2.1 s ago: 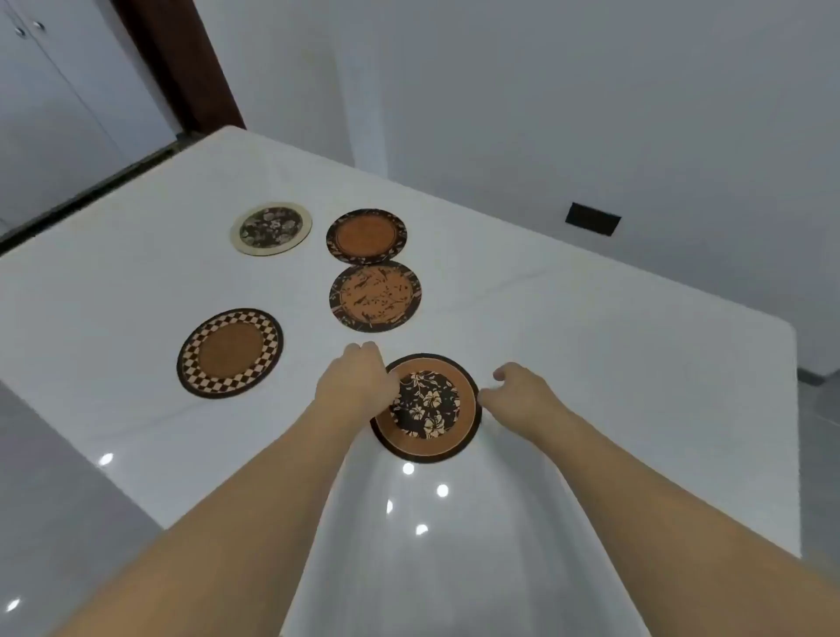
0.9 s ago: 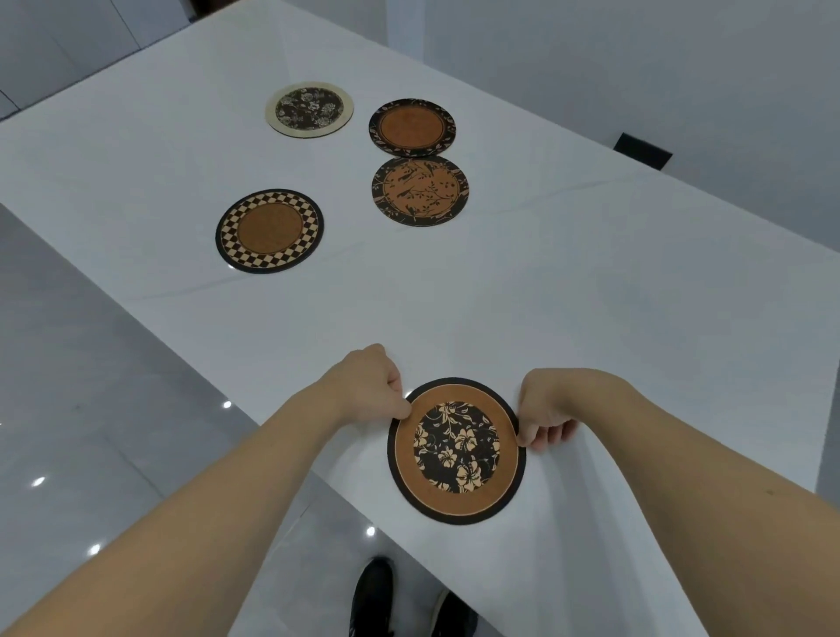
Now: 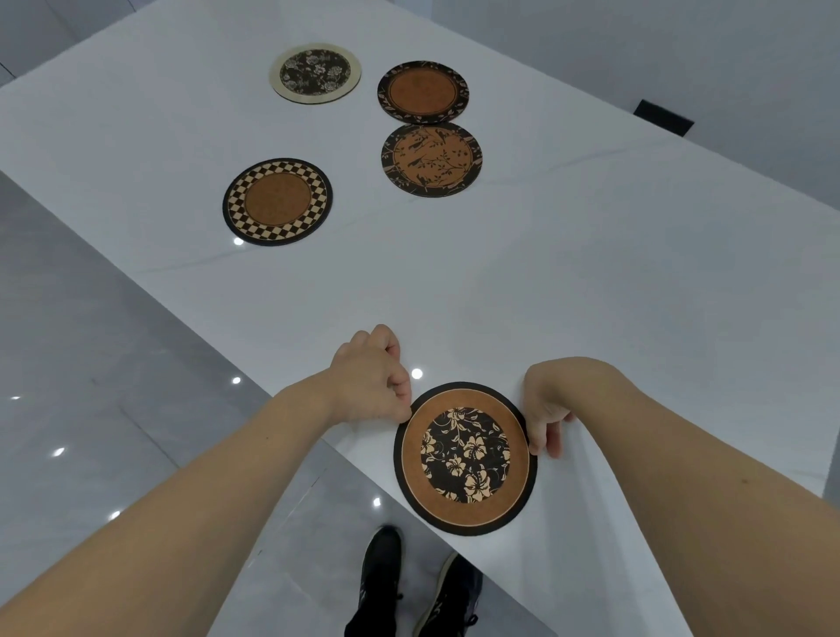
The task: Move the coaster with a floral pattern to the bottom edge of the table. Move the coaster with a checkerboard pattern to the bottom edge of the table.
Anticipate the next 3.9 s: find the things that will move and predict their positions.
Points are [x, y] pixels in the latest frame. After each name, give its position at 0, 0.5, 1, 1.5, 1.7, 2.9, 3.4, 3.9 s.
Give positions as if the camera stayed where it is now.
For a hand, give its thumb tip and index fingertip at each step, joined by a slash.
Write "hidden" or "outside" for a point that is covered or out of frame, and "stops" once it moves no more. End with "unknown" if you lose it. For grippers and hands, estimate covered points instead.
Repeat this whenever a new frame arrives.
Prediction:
brown coaster with black floral center: [466, 457] [463, 458] [462, 458] [425, 487] [425, 487] hidden hidden hidden
left hand: [409, 410]/[401, 407] [413, 414]/[402, 409] [406, 405]/[397, 407] [94, 250]/[87, 209] outside outside [18, 21]/[38, 16] [241, 154]/[222, 146]
right hand: [535, 450]/[542, 456] [537, 453]/[548, 462] [541, 450]/[547, 451] [292, 256]/[281, 166] outside outside [130, 75]/[188, 64] [309, 212]/[317, 213]

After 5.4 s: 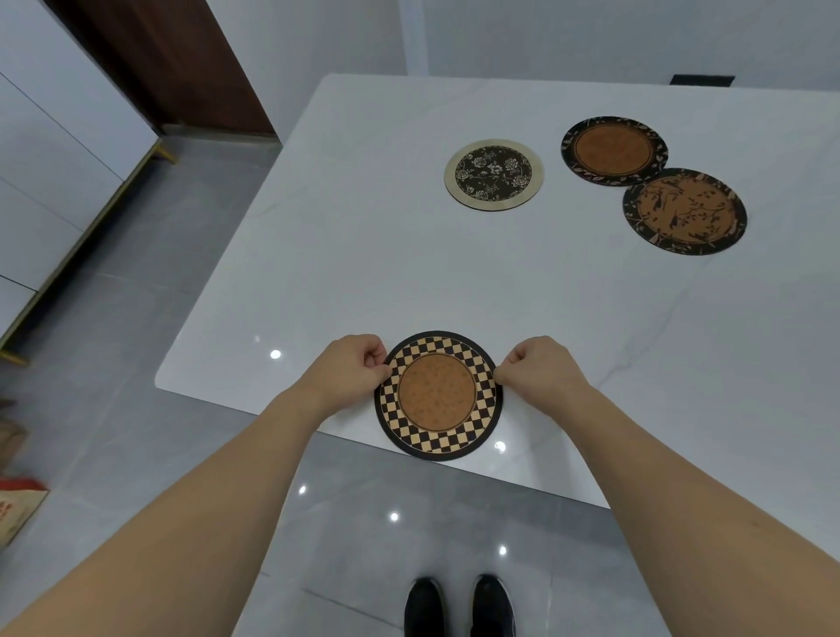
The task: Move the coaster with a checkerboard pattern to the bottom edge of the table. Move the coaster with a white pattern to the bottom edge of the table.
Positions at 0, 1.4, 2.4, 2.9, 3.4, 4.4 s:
left hand: [387, 368]/[382, 371] outside outside outside outside outside
right hand: [499, 371]/[504, 377] outside outside outside outside outside

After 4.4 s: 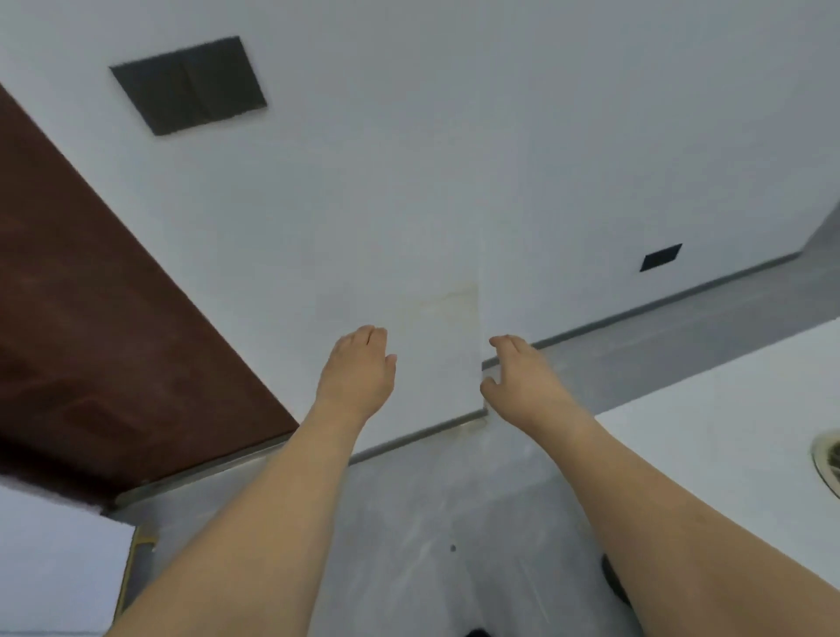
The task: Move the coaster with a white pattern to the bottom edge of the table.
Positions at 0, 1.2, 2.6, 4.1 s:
cream-rimmed coaster with white flowers: [831, 462] [831, 462] outside outside
left hand: [388, 353]/[378, 330] outside/[839, 450] [826, 504]/[817, 508] [756, 585]/[747, 586]
right hand: [490, 376]/[495, 337] outside outside outside

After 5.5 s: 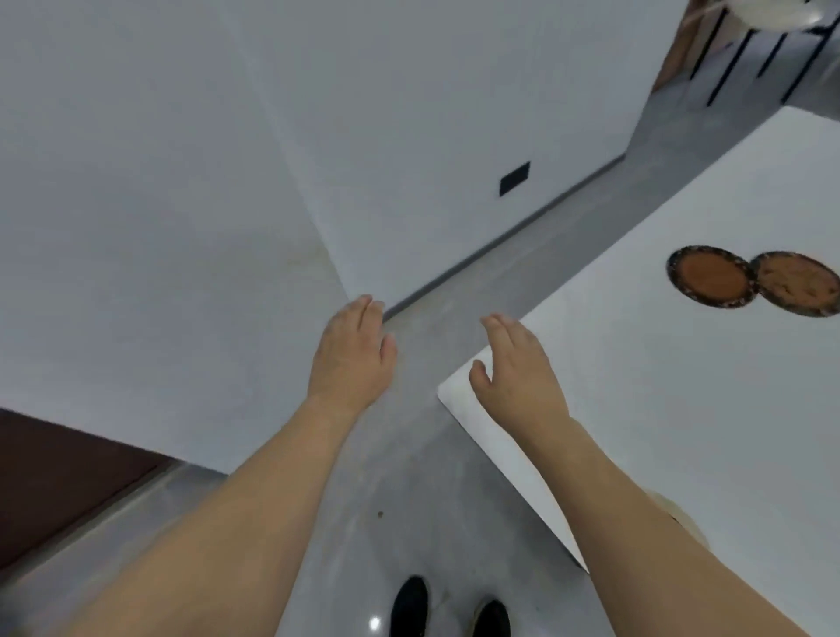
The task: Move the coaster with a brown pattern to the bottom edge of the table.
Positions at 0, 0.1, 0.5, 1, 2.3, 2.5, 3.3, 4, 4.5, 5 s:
plain brown coaster with dark leafy rim: [713, 276] [713, 276] [713, 276] [713, 276] [713, 276] [713, 276] [713, 276] [713, 276] [714, 275] [690, 286]
left hand: [383, 336]/[373, 305] [311, 322]/[296, 293] [101, 351]/[81, 327] [180, 258]/[173, 237] [439, 159]/[453, 148] [462, 153]/[475, 144] [575, 134]/[588, 129] [711, 210]/[727, 216] [726, 262]/[742, 260] [723, 268]/[714, 275]
right hand: [481, 361]/[488, 318] [411, 344]/[413, 298] [194, 322]/[191, 274] [250, 240]/[253, 208] [484, 200]/[515, 185] [500, 194]/[531, 181] [598, 176]/[628, 172] [694, 249]/[729, 268] [711, 297]/[717, 317] [695, 324]/[694, 323]

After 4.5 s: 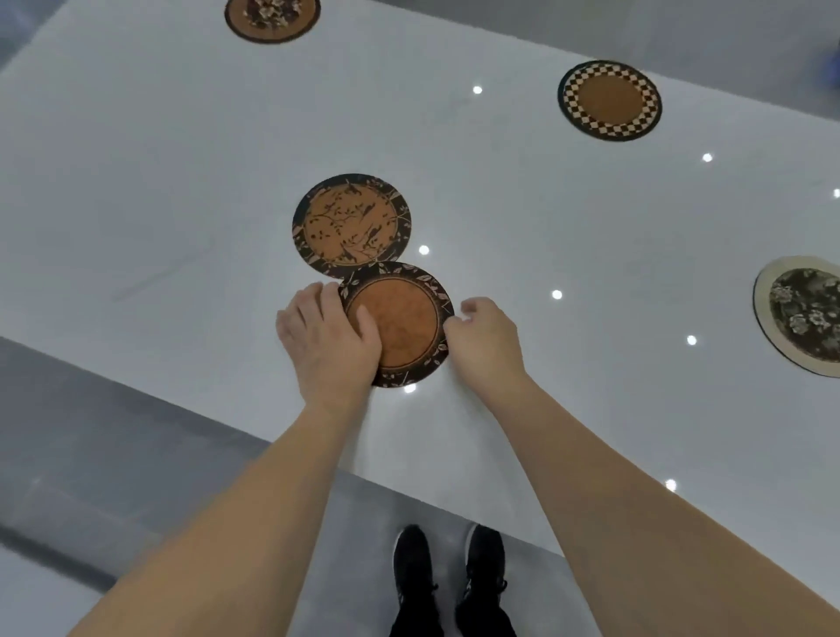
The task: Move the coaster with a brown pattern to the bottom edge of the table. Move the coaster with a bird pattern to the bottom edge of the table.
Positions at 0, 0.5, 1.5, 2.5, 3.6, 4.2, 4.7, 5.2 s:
plain brown coaster with dark leafy rim: [395, 323] [450, 350] [511, 427] [514, 449] [530, 463] stops
left hand: [356, 312]/[332, 291] [381, 314]/[385, 321] [454, 383]/[455, 396] [461, 407]/[451, 415] outside outside outside outside
right hand: [456, 320]/[463, 304] [517, 330]/[510, 331] [594, 421]/[590, 424] [601, 446]/[610, 448] [102, 544]/[43, 463] outside outside outside

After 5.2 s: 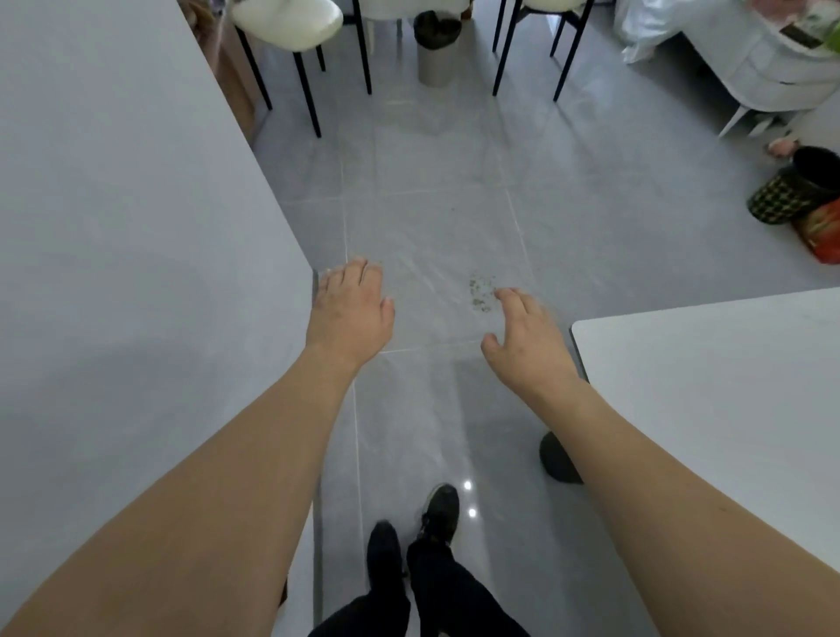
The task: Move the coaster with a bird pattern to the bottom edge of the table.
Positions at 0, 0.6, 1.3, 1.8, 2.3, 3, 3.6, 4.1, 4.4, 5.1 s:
brown coaster with bird pattern: outside outside outside outside outside outside [779, 542] [725, 524] [687, 529] [669, 532]
left hand: [383, 300]/[372, 271] [537, 242]/[535, 217] outside outside outside outside [810, 497]/[797, 493] [752, 482]/[748, 473] [716, 487]/[702, 470] [704, 493]/[697, 483]
right hand: [493, 334]/[501, 290] [621, 294]/[644, 265] outside outside outside outside outside [822, 586]/[812, 578] [782, 590]/[768, 585] [772, 588]/[751, 602]

